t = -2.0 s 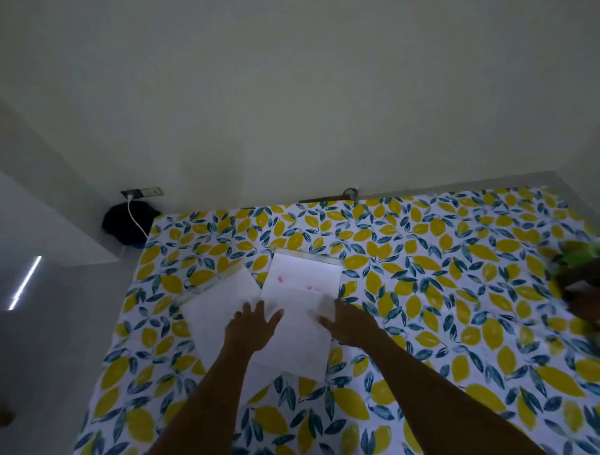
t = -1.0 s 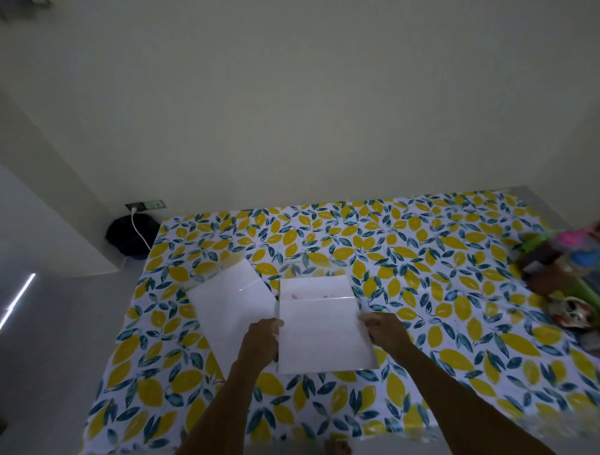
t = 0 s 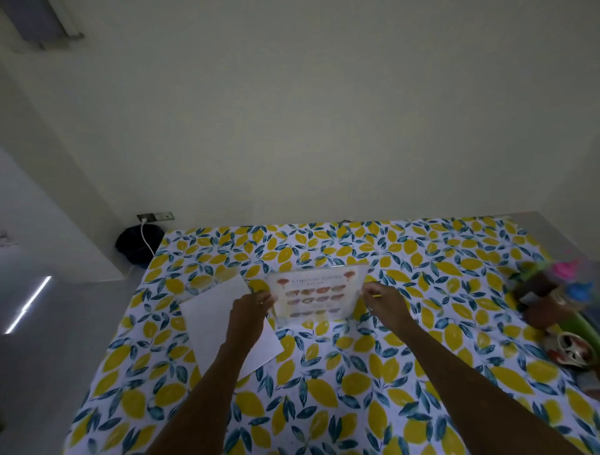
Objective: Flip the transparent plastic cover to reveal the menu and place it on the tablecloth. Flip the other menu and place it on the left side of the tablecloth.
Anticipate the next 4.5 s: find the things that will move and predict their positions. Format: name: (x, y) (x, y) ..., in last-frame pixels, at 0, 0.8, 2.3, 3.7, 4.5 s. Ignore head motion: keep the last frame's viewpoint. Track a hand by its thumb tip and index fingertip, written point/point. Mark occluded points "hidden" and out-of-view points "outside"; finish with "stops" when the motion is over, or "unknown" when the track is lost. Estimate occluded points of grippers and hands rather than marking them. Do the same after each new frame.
Chinese food menu in clear stand: (317, 295) (312, 275) stops
Thai food menu in clear stand: (221, 326) (221, 326) (221, 326) (214, 330) (206, 291)
left hand: (268, 304)/(273, 304) (275, 275)/(275, 277) (223, 336)/(213, 329) (163, 333)/(171, 331) (161, 297)/(150, 309)
right hand: (360, 292)/(359, 297) (354, 277)/(353, 281) (266, 322)/(270, 315) (252, 321)/(247, 310) (242, 291)/(249, 300)

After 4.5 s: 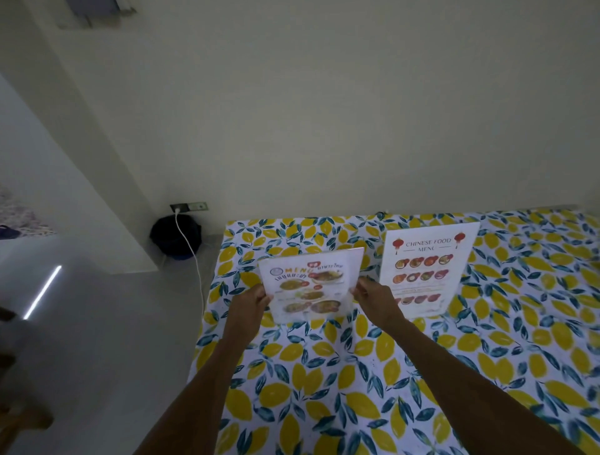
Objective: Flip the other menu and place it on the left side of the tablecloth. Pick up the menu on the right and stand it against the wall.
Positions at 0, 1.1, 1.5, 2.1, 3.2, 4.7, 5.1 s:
Chinese food menu in clear stand: (425, 270) (425, 270) (425, 270) (425, 270) (409, 272) (558, 189) (547, 197)
left hand: (269, 293)/(261, 305) (281, 287)/(280, 286) (281, 287)/(277, 293) (300, 304)/(277, 293) (403, 285)/(382, 280) (591, 180)/(580, 180) (587, 185)/(575, 185)
right hand: (352, 287)/(361, 296) (361, 282)/(367, 291) (362, 283)/(363, 291) (385, 296)/(384, 289) (458, 283)/(457, 276) outside outside

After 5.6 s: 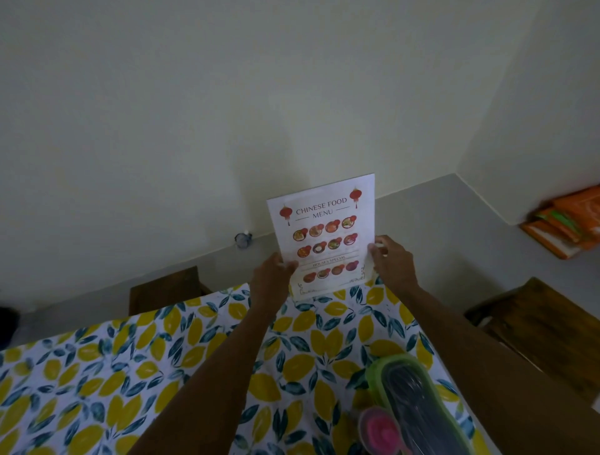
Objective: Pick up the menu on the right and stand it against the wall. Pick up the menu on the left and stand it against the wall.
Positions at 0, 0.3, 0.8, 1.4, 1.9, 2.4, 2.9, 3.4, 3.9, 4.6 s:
Chinese food menu in clear stand: (324, 237) (327, 236) (332, 231) (348, 225) (348, 225) hidden hidden hidden hidden hidden
left hand: (296, 262)/(289, 266) (299, 261)/(288, 258) (277, 286)/(257, 274) outside outside outside outside outside outside outside
right hand: (371, 244)/(372, 245) (371, 244)/(372, 247) (343, 269)/(353, 262) outside outside outside outside outside outside outside

